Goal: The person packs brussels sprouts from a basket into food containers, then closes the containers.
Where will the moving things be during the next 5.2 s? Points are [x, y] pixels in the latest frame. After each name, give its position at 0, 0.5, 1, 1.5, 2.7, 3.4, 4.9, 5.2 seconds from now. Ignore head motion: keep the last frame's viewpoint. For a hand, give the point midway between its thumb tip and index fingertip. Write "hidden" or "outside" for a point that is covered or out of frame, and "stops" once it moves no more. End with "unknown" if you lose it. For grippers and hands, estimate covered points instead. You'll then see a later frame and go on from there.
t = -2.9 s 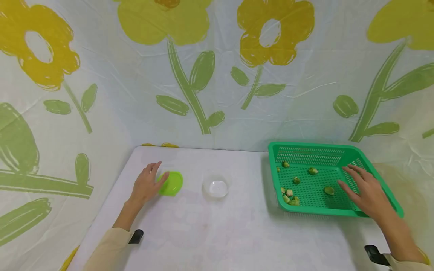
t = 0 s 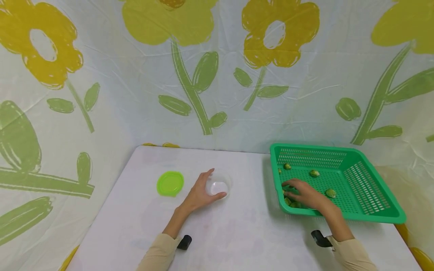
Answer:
small green brussels sprout: hidden hidden hidden hidden [289, 172] [273, 169] [224, 179] [221, 182]
right hand: [284, 192] [283, 195] [283, 196] [283, 196] [290, 173] [276, 171] [225, 180] [220, 183]

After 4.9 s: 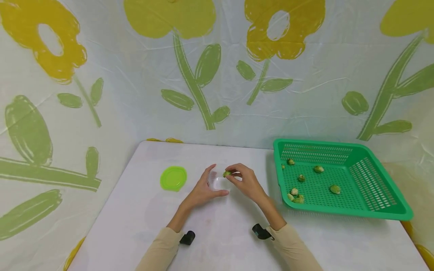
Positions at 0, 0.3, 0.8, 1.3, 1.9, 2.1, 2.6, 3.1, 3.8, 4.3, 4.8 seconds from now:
small green brussels sprout: [227, 174] [223, 177] [218, 182] [217, 184] stops
right hand: [227, 175] [223, 178] [216, 183] [215, 187] [215, 184] [215, 183] [221, 182] [233, 177] [262, 169] [285, 170] [295, 178]

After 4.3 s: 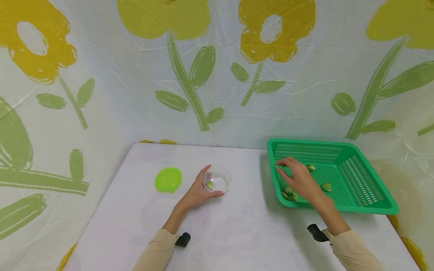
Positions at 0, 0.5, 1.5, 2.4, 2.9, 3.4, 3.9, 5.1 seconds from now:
brussels sprout with white base: [288, 190] [288, 190] [288, 190] [287, 178] [287, 163] [274, 156] [254, 155] [219, 172]
right hand: [279, 169] [288, 177] [287, 190] [286, 179] [289, 165] [275, 157] [255, 154] [220, 171]

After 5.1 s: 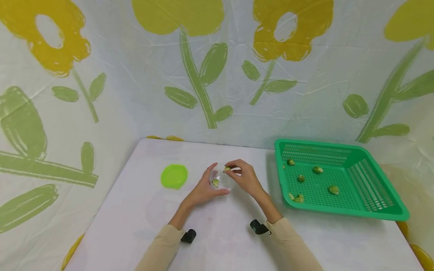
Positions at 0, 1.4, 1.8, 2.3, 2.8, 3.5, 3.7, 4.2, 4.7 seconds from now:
brussels sprout with white base: [227, 170] [221, 179] stops
right hand: [227, 169] [220, 181] [220, 180] [221, 180] [225, 179] [243, 171] [251, 169] [271, 161] [291, 165]

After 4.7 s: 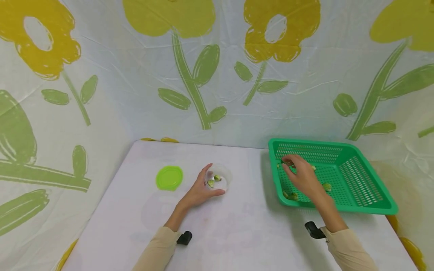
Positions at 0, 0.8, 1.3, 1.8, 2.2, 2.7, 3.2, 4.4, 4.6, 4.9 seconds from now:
small dark green brussels sprout: [295, 194] [295, 194] [295, 193] [294, 193] [294, 189] [292, 180] [289, 168] [257, 158] [251, 158] [242, 160]
right hand: [284, 164] [292, 182] [294, 192] [294, 196] [293, 192] [291, 182] [289, 170] [257, 160] [251, 160] [242, 161]

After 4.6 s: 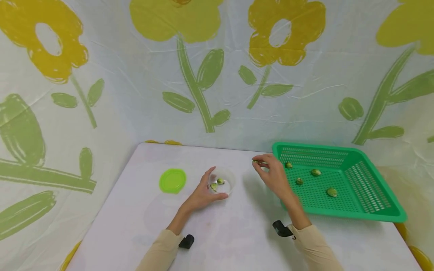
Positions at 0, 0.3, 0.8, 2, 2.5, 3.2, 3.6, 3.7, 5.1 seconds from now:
small dark green brussels sprout: [254, 162] [246, 163] [236, 167] [221, 184] [219, 186] [218, 188] hidden hidden [219, 191]
right hand: [254, 164] [245, 164] [234, 169] [220, 185] [220, 189] [219, 192] [220, 191] [220, 190] [253, 169]

